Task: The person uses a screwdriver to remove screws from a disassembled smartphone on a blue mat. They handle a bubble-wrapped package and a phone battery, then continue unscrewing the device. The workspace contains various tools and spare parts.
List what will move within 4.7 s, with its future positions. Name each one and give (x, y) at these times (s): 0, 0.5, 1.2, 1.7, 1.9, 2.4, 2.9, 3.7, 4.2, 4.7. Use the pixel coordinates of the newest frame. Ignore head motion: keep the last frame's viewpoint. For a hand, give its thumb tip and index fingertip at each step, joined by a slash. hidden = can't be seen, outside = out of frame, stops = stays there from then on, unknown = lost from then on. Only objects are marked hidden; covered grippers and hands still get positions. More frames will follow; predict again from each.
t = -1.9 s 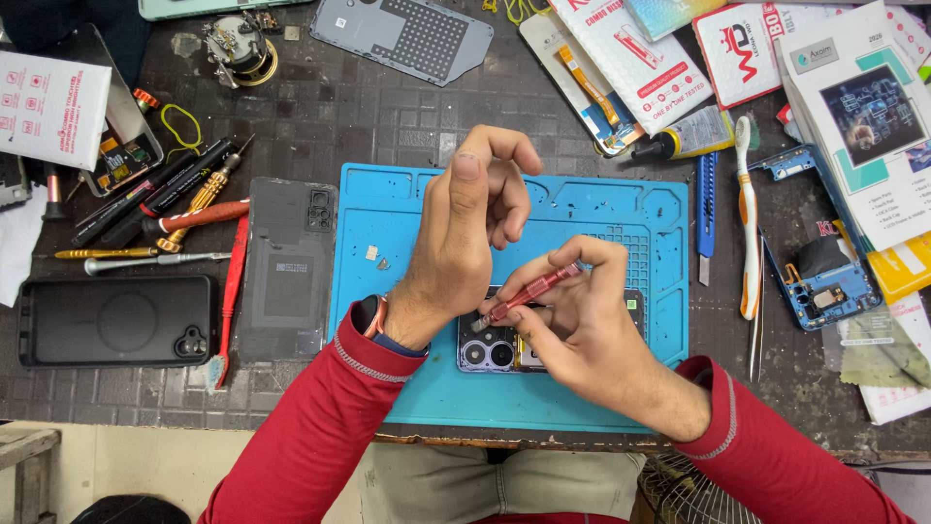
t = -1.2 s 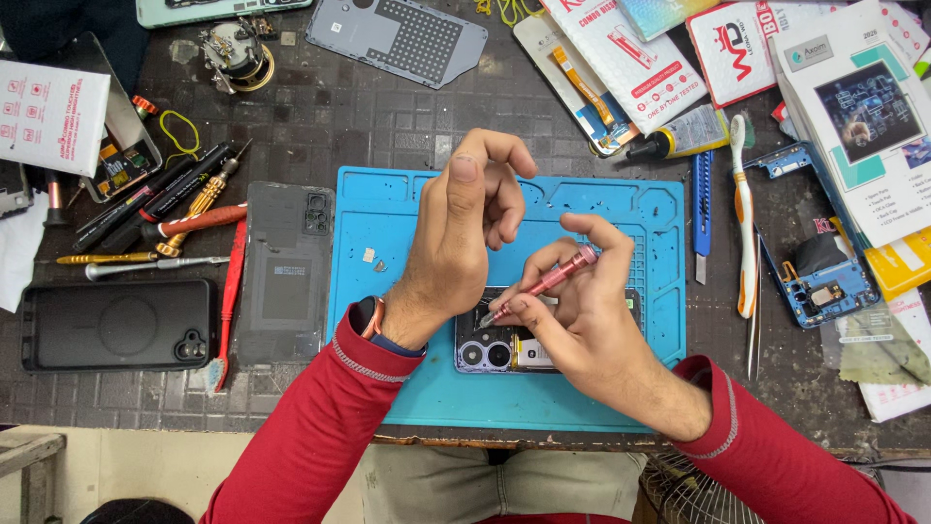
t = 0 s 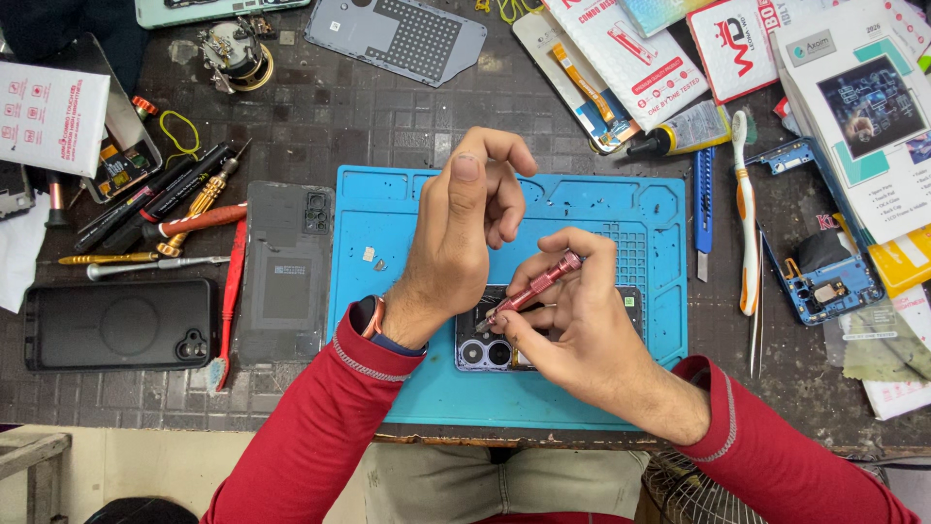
red precision screwdriver: (532, 290) (534, 292) (532, 294) (512, 309) (503, 315) (477, 335) (475, 347) (474, 328) (469, 352) (471, 359)
left hand: (457, 155)/(523, 174) (459, 157)/(525, 175) (460, 156)/(525, 176) (459, 154)/(524, 174) (455, 151)/(521, 170) (433, 136)/(501, 153) (422, 132)/(492, 147) (502, 185)/(487, 182) (494, 189)/(487, 184) (501, 194)/(493, 192)
right hand: (510, 317)/(546, 250) (510, 319)/(548, 257) (510, 315)/(547, 260) (492, 357)/(505, 335) (490, 372)/(459, 362) (474, 360)/(483, 331) (463, 357)/(473, 325) (474, 345)/(474, 314) (473, 362)/(459, 350) (475, 372)/(462, 363)

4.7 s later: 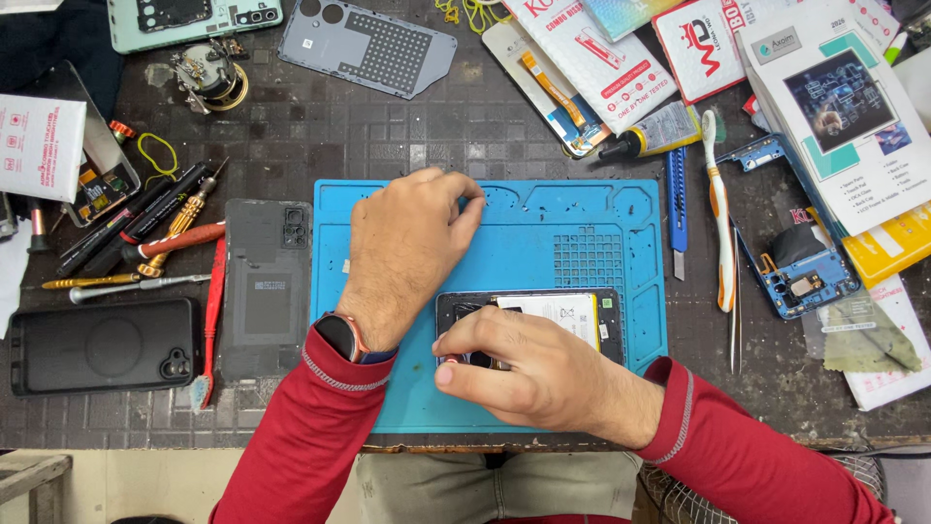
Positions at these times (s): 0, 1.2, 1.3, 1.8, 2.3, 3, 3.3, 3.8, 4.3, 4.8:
red precision screwdriver: (449, 365) (689, 240) (675, 243) (663, 253) (664, 255) (660, 265) (659, 255) (664, 243) (511, 283) (472, 286)
left hand: (477, 201)/(470, 199) (529, 219)/(536, 275) (536, 222)/(545, 276) (530, 221)/(557, 272) (531, 222)/(555, 274) (532, 223)/(553, 271) (530, 221)/(554, 273) (435, 170)/(524, 234) (325, 125)/(422, 162) (320, 126)/(419, 163)
right hand: (456, 378)/(439, 370) (617, 243)/(801, 210) (609, 249)/(775, 217) (597, 257)/(747, 221) (594, 258)/(728, 219) (593, 251)/(730, 223) (593, 261)/(756, 219) (588, 259)/(758, 209) (502, 294)/(536, 247) (469, 300)/(486, 263)

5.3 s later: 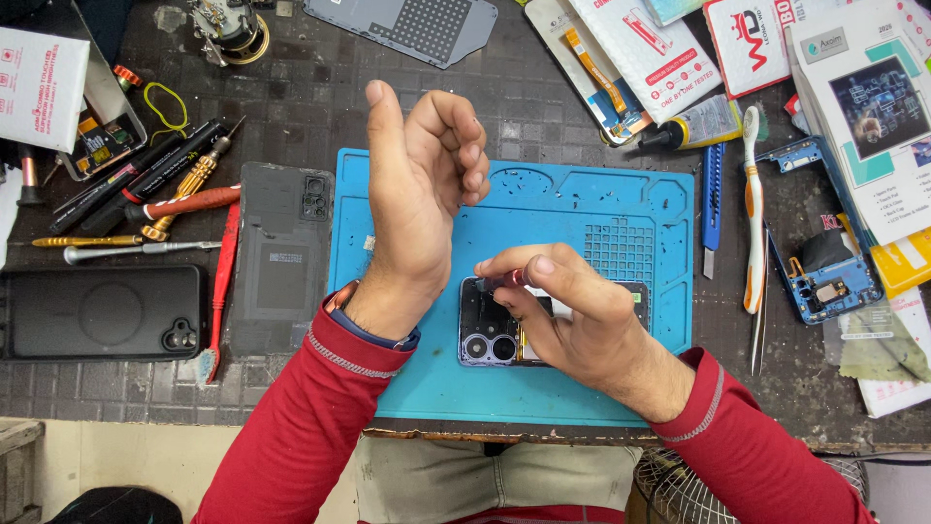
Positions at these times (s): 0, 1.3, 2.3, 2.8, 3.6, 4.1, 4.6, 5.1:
red precision screwdriver: (509, 278) (539, 248) (538, 254) (539, 257) (461, 286) (508, 300) (504, 288) (504, 286)
left hand: (365, 91)/(464, 139) (367, 90)/(464, 143) (369, 90)/(464, 144) (371, 90)/(465, 143) (350, 85)/(441, 135) (304, 67)/(432, 91) (239, 63)/(371, 75) (272, 65)/(391, 100)
right hand: (502, 293)/(536, 254) (515, 258)/(562, 201) (514, 263)/(560, 210) (510, 268)/(551, 216) (460, 309)/(468, 282) (498, 319)/(510, 301) (513, 303)/(531, 284) (496, 304)/(524, 278)

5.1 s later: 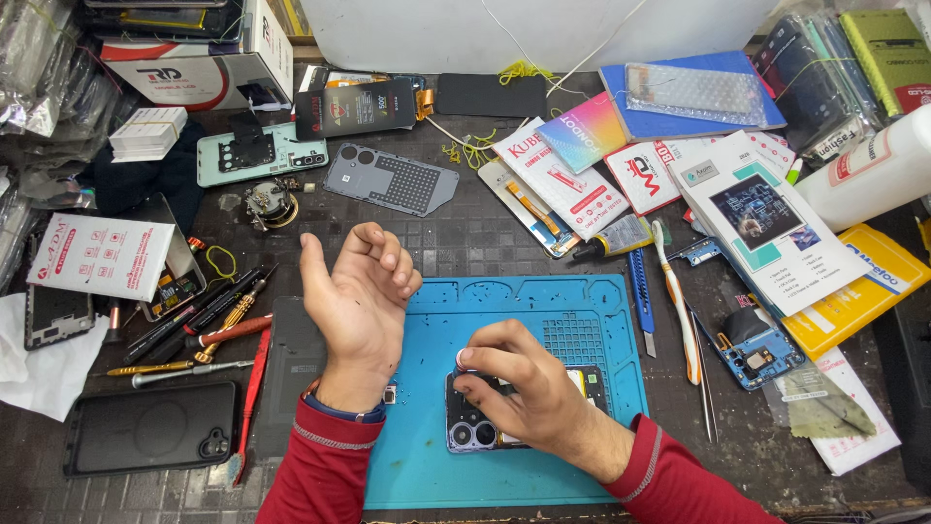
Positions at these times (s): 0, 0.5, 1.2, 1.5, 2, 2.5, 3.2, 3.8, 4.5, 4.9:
red precision screwdriver: (463, 362) (460, 367) (453, 356) (455, 357) (452, 358) (446, 364) (448, 366) (561, 268) (555, 281) (557, 281)
left hand: (302, 233)/(377, 245) (313, 233)/(385, 249) (316, 233)/(390, 248) (316, 233)/(390, 248) (320, 234)/(394, 251) (318, 234)/(395, 250) (325, 238)/(400, 255) (474, 288)/(474, 281) (490, 298)/(483, 293) (490, 300)/(481, 295)
right hand: (462, 381)/(471, 352) (451, 380)/(460, 346) (459, 384)/(461, 352) (456, 377)/(459, 345) (455, 377)/(455, 342) (449, 387)/(444, 351) (448, 388)/(449, 356) (548, 280)/(597, 248) (542, 298)/(590, 258) (544, 299)/(592, 257)

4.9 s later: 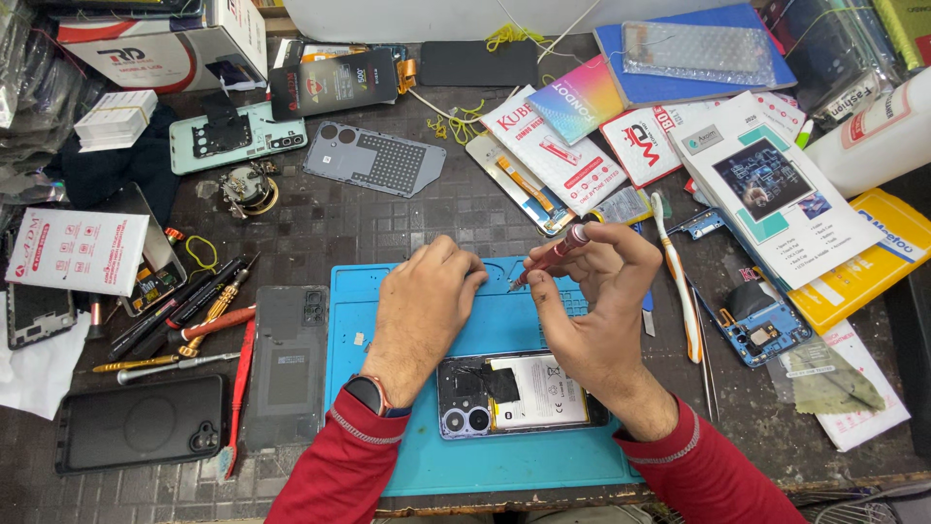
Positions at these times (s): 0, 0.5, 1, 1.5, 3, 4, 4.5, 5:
red precision screwdriver: (550, 256) (550, 257) (555, 254) (538, 256) (481, 340) (468, 364) (468, 365) (419, 444)
left hand: (483, 277)/(473, 273) (480, 277)/(472, 275) (479, 274)/(462, 273) (458, 253)/(452, 251) (453, 247)/(443, 250) stops
right hand: (537, 276)/(586, 229) (538, 276)/(588, 228) (544, 269)/(597, 226) (532, 266)/(566, 218) (474, 359)/(484, 294) (466, 392)/(461, 327) (465, 397)/(464, 338) (466, 448)/(421, 433)

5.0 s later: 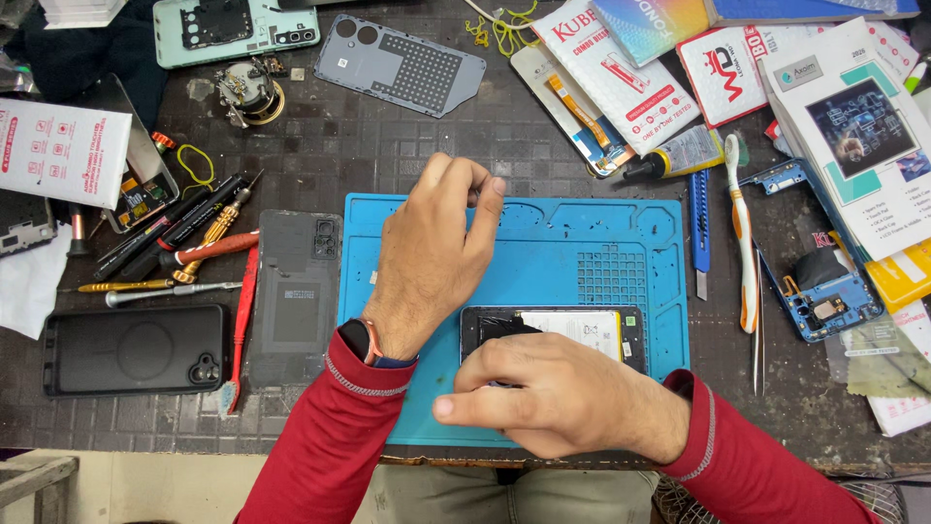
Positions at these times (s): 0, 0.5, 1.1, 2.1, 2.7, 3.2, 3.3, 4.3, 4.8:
red precision screwdriver: (445, 406) (462, 414) (464, 412) hidden (765, 136) (575, 207) (547, 220) (475, 374) (478, 372)
left hand: (501, 184)/(482, 192) (499, 188)/(483, 200) (474, 176)/(464, 196) (437, 145)/(429, 153) (453, 154)/(456, 163) (538, 233)/(527, 185) (546, 244)/(545, 213) (383, 153)/(453, 153) (384, 154)/(452, 157)
right hand: (494, 412)/(451, 399) (469, 429)/(462, 429) (462, 422)/(436, 432) (466, 485)/(454, 481) (706, 220)/(652, 225) (558, 256)/(537, 245) (526, 280)/(523, 267) (487, 396)/(468, 350) (481, 401)/(464, 375)

